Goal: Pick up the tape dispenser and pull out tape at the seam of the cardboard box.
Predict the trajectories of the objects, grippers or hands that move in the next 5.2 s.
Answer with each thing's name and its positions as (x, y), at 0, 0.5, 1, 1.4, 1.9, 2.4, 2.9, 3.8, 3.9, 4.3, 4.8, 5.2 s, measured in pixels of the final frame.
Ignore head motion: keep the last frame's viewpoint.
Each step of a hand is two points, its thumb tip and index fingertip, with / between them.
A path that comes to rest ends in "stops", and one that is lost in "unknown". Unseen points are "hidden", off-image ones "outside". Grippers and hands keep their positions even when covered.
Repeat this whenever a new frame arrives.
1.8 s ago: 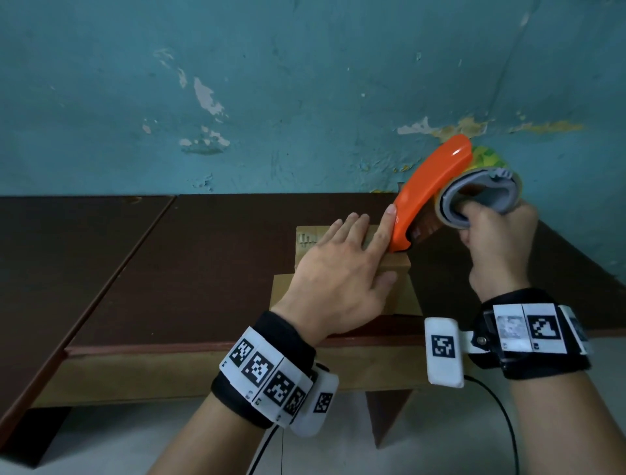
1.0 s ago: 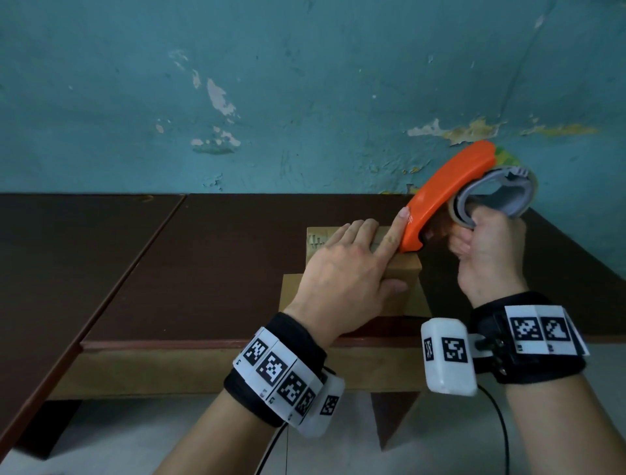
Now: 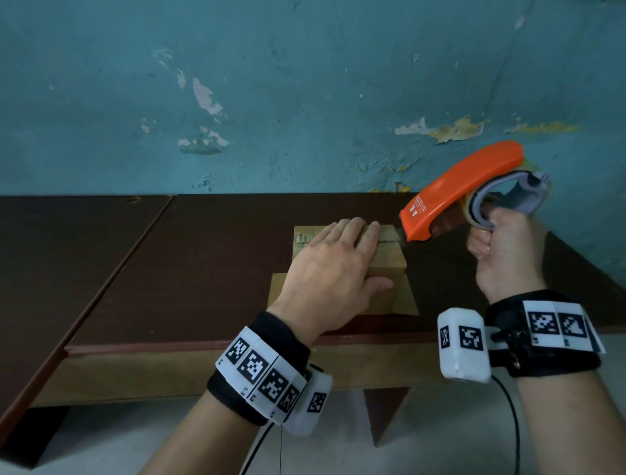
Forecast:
orange tape dispenser with tape roll: (479, 189) (470, 200) (454, 202) (444, 196) (445, 204) (449, 202) (451, 201) (463, 210) (456, 215) (432, 221) (431, 220) (458, 216)
small brown cardboard box: (348, 266) (348, 266) (337, 267) (325, 268) (322, 267) stops
left hand: (389, 277)/(372, 221) (390, 278)/(374, 222) (398, 280)/(372, 213) (388, 272)/(376, 206) (385, 269)/(378, 206) (387, 268)/(380, 204) (386, 269)/(361, 210) (384, 270)/(361, 213) (385, 270)/(362, 213) (388, 279)/(365, 211) (384, 289)/(378, 214) (383, 283)/(376, 217)
right hand: (482, 213)/(494, 216) (479, 219)/(489, 209) (461, 222)/(465, 211) (436, 209)/(441, 215) (440, 222)/(445, 228) (446, 223)/(452, 228) (450, 223)/(457, 227) (472, 229)/(477, 220) (465, 230)/(469, 216) (438, 236)/(436, 224) (429, 231)/(426, 237) (460, 240)/(459, 234)

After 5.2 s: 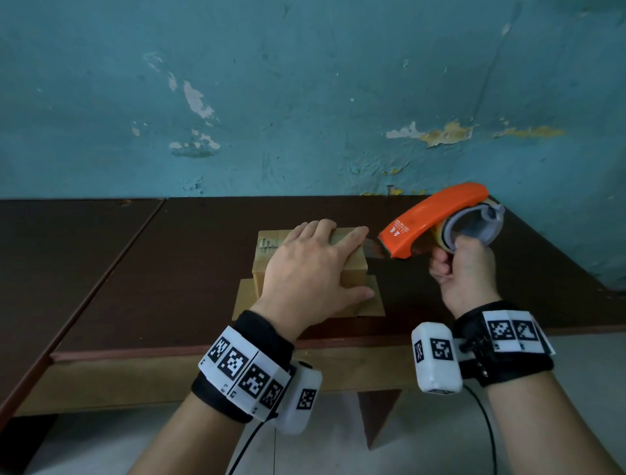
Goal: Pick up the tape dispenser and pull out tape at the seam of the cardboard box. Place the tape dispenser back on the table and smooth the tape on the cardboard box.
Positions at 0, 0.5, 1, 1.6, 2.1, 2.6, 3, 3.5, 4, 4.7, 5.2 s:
orange tape dispenser with tape roll: (447, 218) (452, 218) (471, 222) (402, 237) (395, 237) (397, 240) (395, 239) (386, 240) (453, 233) (418, 249) (418, 249)
left hand: (373, 286)/(366, 220) (372, 283)/(365, 219) (368, 283)/(362, 219) (368, 294)/(344, 213) (367, 295)/(344, 214) (366, 296)/(342, 217) (368, 295)/(343, 214) stops
right hand: (449, 242)/(448, 236) (457, 243)/(458, 240) (483, 246)/(482, 238) (419, 245)/(422, 213) (417, 243)/(414, 207) (418, 248)/(416, 217) (417, 245)/(413, 213) (413, 246)/(405, 217) (470, 241)/(478, 237) (478, 216)/(522, 210) (395, 212)/(387, 194)

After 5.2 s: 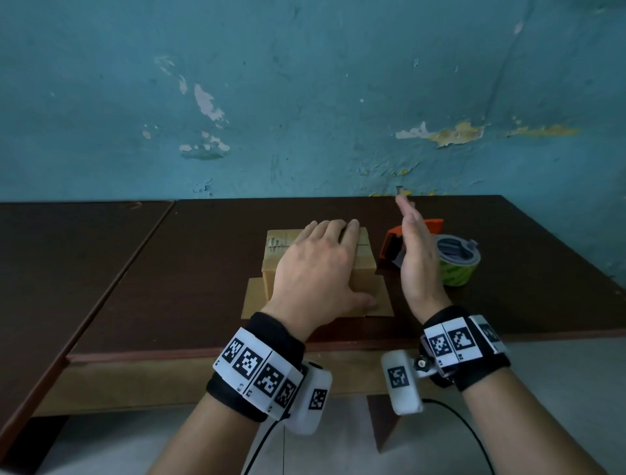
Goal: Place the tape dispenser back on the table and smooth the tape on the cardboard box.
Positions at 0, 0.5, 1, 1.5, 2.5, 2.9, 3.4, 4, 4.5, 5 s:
small brown cardboard box: (319, 271) (319, 272) (317, 271) (315, 270) (323, 255) (300, 257) (324, 250) stops
left hand: (379, 297)/(357, 213) (363, 305)/(358, 217) (321, 214)/(310, 196) (269, 217)/(303, 237) (265, 214)/(284, 235) (249, 213)/(270, 233) (276, 288)/(267, 235) (266, 210)/(273, 214) (281, 230)/(303, 209) (283, 229)/(309, 206)
right hand: (409, 213)/(400, 195) (383, 231)/(355, 222) (371, 230)/(334, 241) (374, 230)/(335, 241) (376, 227)/(360, 206) (343, 249)/(336, 207) (384, 223)/(394, 196) (390, 216)/(381, 199) (373, 218)/(369, 202) (370, 228)/(366, 203)

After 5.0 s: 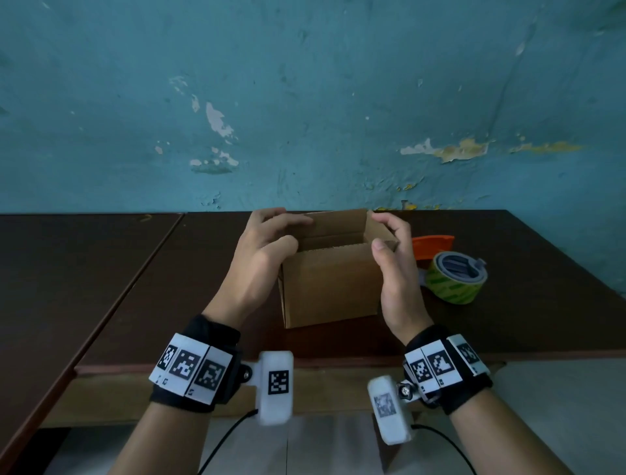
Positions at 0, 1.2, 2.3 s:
left hand: (289, 245)/(315, 222) (245, 207)/(265, 207) (256, 231)/(308, 245)
right hand: (375, 244)/(371, 220) (381, 236)/(374, 206) (391, 242)/(370, 232)

